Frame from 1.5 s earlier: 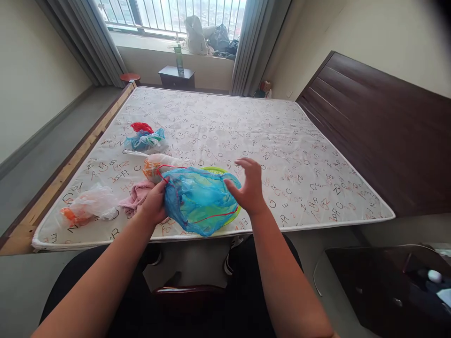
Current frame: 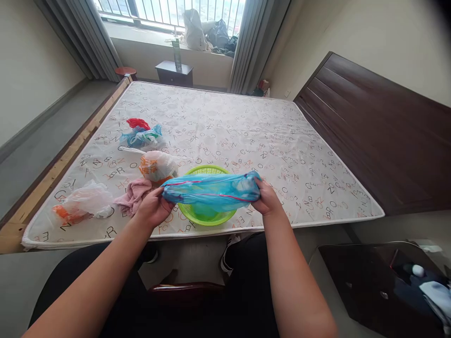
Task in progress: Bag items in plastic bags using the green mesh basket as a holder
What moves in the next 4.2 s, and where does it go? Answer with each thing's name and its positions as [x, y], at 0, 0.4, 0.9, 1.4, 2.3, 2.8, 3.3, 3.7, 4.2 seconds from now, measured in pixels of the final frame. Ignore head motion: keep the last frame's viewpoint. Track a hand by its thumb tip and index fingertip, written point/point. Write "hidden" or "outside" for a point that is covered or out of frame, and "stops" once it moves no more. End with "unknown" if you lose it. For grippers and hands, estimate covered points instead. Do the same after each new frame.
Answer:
blue plastic bag with red drawstring: [210, 191] [208, 208] [206, 207] [199, 207] [197, 206] [202, 216] [209, 222] [211, 221] [215, 215]
green mesh basket: [208, 200] [208, 200] [208, 200] [208, 200] [208, 200] [201, 219] [209, 224] [211, 222] [215, 216]
left hand: [171, 186]/[175, 182] [175, 217]/[178, 209] [174, 198]/[173, 197] [162, 199]/[159, 200] [167, 193]/[168, 185] [181, 195]/[181, 193] [191, 211]/[192, 208] [180, 197]/[179, 198] [187, 209]/[190, 196]
right hand: [252, 175]/[250, 174] [239, 195]/[237, 196] [238, 192]/[236, 196] [234, 190]/[231, 195] [231, 184]/[233, 182] [227, 184]/[227, 186] [226, 191]/[229, 192] [234, 187]/[233, 183] [223, 189]/[219, 191]

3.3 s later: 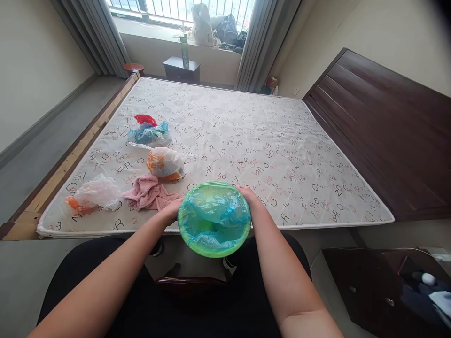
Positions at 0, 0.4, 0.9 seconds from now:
green mesh basket: [214, 221] [216, 219] [220, 213]
left hand: [196, 208]/[197, 205] [186, 193]/[185, 194] [193, 205]/[196, 193]
right hand: [231, 189]/[234, 191] [240, 185]/[239, 182] [229, 187]/[226, 189]

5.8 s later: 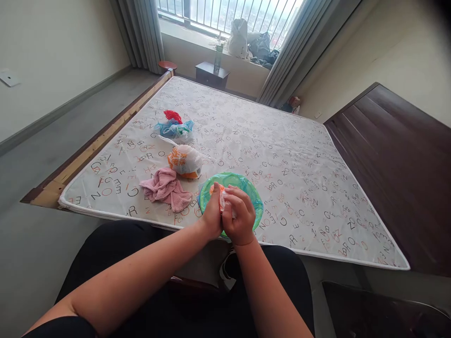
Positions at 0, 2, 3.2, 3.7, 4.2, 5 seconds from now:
blue plastic bag with red drawstring: [248, 195] [240, 200] [235, 190] stops
green mesh basket: [232, 201] [233, 209] [229, 194] [232, 192] [238, 192] [238, 192]
thin white and orange plastic bag: [221, 196] hidden [234, 197] stops
left hand: [218, 179]/[235, 190] [209, 198]/[209, 193] [200, 177]/[200, 185] [207, 186]/[202, 180] [196, 182]/[193, 184] [197, 193]/[195, 194]

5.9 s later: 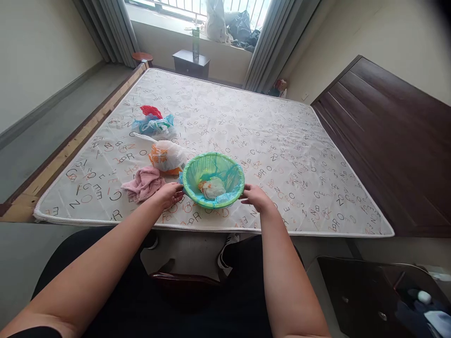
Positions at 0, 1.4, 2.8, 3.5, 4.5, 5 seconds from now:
left hand: [188, 186]/[182, 185] [188, 181]/[182, 181] [191, 186]/[186, 182] [188, 182]/[185, 181] [185, 176]/[186, 175] [182, 175]/[183, 172]
right hand: [239, 193]/[237, 190] [249, 179]/[251, 172] [238, 189]/[242, 189] [240, 184]/[242, 182] [245, 178]/[249, 171] [238, 184]/[239, 185]

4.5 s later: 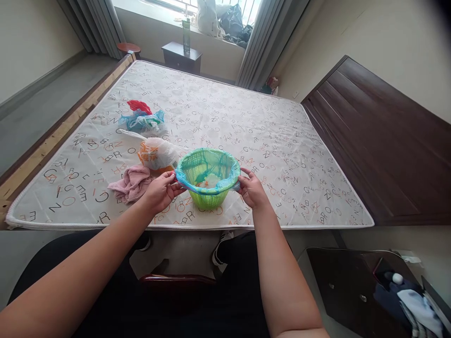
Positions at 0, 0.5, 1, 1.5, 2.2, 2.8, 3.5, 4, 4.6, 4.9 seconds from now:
blue plastic bag with red drawstring: [208, 172] [205, 171] [203, 170] [205, 171] [207, 179] [205, 176] [208, 187] [202, 191] stops
left hand: [176, 175]/[177, 174] [173, 174]/[174, 171] [171, 173]/[172, 171] [175, 175]/[176, 173] [182, 180]/[179, 179] [178, 184]/[179, 179] [185, 187]/[182, 185] [182, 191]/[176, 192] [171, 182]/[166, 188] [173, 181]/[169, 184]
right hand: [237, 176]/[241, 169] [231, 182]/[232, 183] [228, 180]/[231, 184] [231, 179]/[238, 185] [234, 190]/[236, 185] [236, 179]/[240, 178] [246, 177]/[244, 178] unknown

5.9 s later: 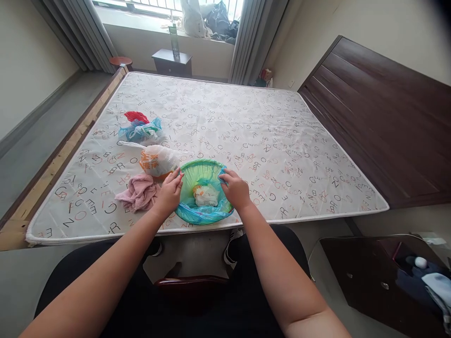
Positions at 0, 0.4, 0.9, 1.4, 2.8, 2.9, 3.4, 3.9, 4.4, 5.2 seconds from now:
blue plastic bag with red drawstring: [204, 192] [205, 194] [206, 199] [212, 186] [206, 203] [206, 199] [203, 189] [217, 190] [202, 187] [211, 188]
left hand: [183, 181]/[188, 175] [186, 185]/[194, 176] [192, 192]/[203, 184] [170, 172]/[177, 173] [206, 179]/[201, 172] [204, 179]/[201, 173] [150, 152]/[141, 149] [175, 164]/[164, 160] [173, 165]/[163, 160] [155, 167]/[156, 168]
right hand: [223, 182]/[217, 179] [223, 179]/[219, 176] [216, 186]/[210, 181] [244, 166]/[242, 163] [202, 182]/[198, 168] [203, 182]/[203, 164] [230, 184]/[222, 181] [181, 195]/[199, 161] [209, 193]/[208, 170] [273, 146]/[257, 152]

